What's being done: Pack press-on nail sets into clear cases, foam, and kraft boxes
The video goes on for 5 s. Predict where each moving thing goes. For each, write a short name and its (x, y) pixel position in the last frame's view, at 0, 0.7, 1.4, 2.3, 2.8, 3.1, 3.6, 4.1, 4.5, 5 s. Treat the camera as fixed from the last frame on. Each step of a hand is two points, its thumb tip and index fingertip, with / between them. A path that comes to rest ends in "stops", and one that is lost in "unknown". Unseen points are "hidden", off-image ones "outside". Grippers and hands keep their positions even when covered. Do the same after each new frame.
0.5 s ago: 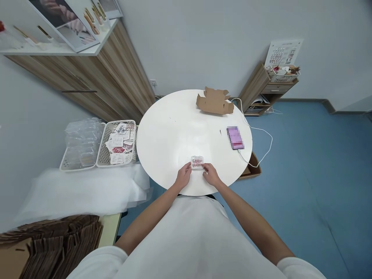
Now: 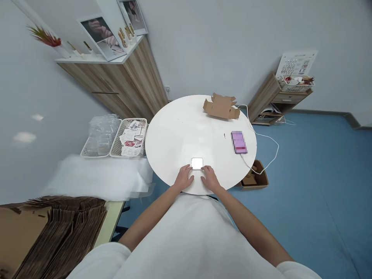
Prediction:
white foam wrapping sheet: (198, 152) (196, 155) (195, 157) (192, 161) (194, 161) (194, 161) (192, 169) (193, 163) (193, 165) (190, 168)
left hand: (192, 177)/(193, 169) (183, 185)/(187, 185) (183, 170)/(185, 163) (189, 179)/(190, 178) (181, 167)/(181, 166) (186, 175)/(190, 165) (186, 183)/(189, 179) (176, 168)/(177, 167) (186, 180)/(192, 166) (183, 175)/(187, 170)
right hand: (203, 178)/(200, 169) (197, 188)/(197, 184) (204, 174)/(204, 169) (195, 181)/(195, 179) (205, 170)/(204, 168) (197, 178)/(198, 170) (193, 185)/(194, 181) (209, 169)/(211, 164) (196, 182)/(195, 171) (193, 174)/(194, 173)

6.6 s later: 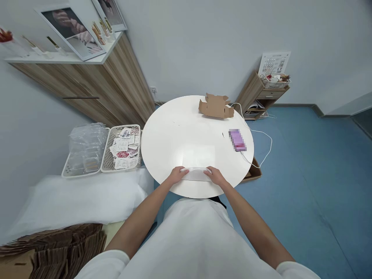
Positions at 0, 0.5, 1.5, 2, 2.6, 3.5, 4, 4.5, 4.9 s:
white foam wrapping sheet: (196, 172) (197, 171) (198, 169) (195, 168) (195, 167) (196, 164) (197, 165) (196, 173) (195, 171)
left hand: (188, 171)/(187, 172) (187, 172)/(186, 164) (196, 179)/(199, 170) (197, 180)/(198, 169) (189, 169)/(180, 163) (200, 186)/(200, 178) (198, 177)/(198, 167) (198, 183)/(199, 178) (194, 177)/(192, 176)
right hand: (205, 171)/(205, 172) (212, 173)/(210, 166) (210, 171)/(211, 169) (204, 171)/(201, 170) (202, 176)/(200, 169) (200, 171)/(199, 170) (201, 177)/(199, 169) (200, 188)/(197, 180) (197, 170)/(197, 174)

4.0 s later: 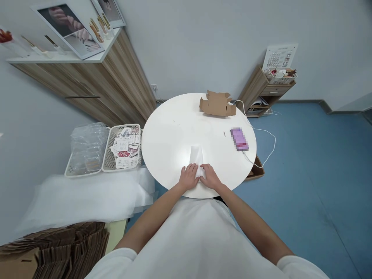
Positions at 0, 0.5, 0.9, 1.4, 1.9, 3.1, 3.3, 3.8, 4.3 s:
white foam wrapping sheet: (198, 165) (197, 173) (196, 171) (196, 170) (195, 170) (156, 145) stops
left hand: (199, 178)/(199, 166) (198, 184)/(200, 178) (194, 177)/(193, 176) (193, 173)/(189, 171) (192, 172)/(186, 169) (153, 154)/(149, 146) (153, 154)/(148, 146) (154, 154)/(147, 146) (155, 165)/(152, 161)
right hand: (202, 178)/(200, 169) (201, 188)/(197, 180) (198, 170)/(198, 174) (201, 177)/(201, 168) (201, 184)/(200, 172) (155, 155)/(158, 143) (155, 156)/(158, 143) (155, 160)/(161, 144) (173, 164)/(174, 158)

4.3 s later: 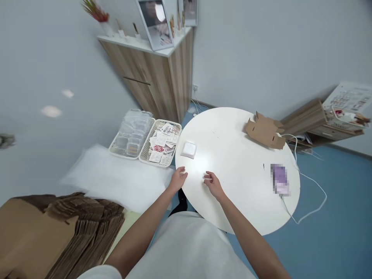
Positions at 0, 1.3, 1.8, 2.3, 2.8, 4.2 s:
kraft cardboard mailer box: (32, 236) (38, 236) (43, 233) (37, 238) (44, 237) (227, 186)
left hand: (187, 173)/(183, 167) (42, 278)/(40, 268) outside/(41, 271) outside outside (206, 192)/(206, 190)
right hand: (205, 180)/(205, 172) (68, 230)/(63, 224) (64, 214)/(68, 211) outside/(57, 268) (23, 256)/(50, 216) (260, 205)/(257, 192)

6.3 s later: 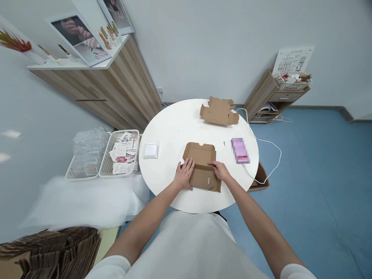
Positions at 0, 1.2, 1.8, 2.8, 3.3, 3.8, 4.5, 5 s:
kraft cardboard mailer box: (201, 167) (188, 178) (187, 176) (187, 176) (187, 177) (186, 177) (187, 177) (187, 175)
left hand: (192, 190)/(195, 163) (172, 192)/(164, 177) (174, 185)/(172, 178) (173, 181)/(173, 182) (174, 183)/(174, 182) (177, 201)/(178, 173) (179, 199)/(179, 173) (181, 199)/(179, 173)
right hand: (214, 168)/(208, 164) (197, 199)/(197, 177) (195, 200)/(196, 177) (195, 205)/(194, 179) (194, 204)/(194, 179) (196, 203)/(194, 179) (205, 192)/(210, 177) (201, 187)/(204, 185)

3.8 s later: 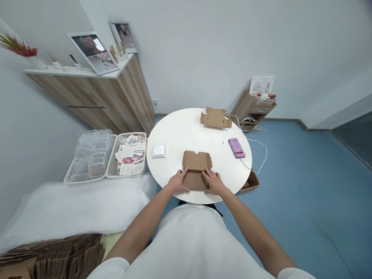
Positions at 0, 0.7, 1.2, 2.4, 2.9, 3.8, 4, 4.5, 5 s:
white foam wrapping sheet: (159, 150) (159, 150) (159, 150) (159, 150) (159, 150) (159, 151) (160, 150) (182, 162) (212, 165)
kraft cardboard mailer box: (196, 170) (198, 170) (197, 169) (206, 165) (211, 158) stops
left hand: (190, 192)/(188, 168) (192, 191)/(189, 168) (194, 191)/(189, 168) (196, 181)/(194, 175) (203, 173)/(197, 168) (158, 155)/(150, 153) (156, 155)/(152, 153) (180, 167)/(176, 163) (208, 169)/(207, 164)
right hand: (206, 194)/(203, 172) (214, 182)/(216, 170) (210, 179)/(211, 178) (217, 177)/(219, 174) (222, 172)/(223, 167) (168, 154)/(170, 151) (165, 153)/(167, 150) (189, 164)/(191, 163) (218, 168)/(218, 166)

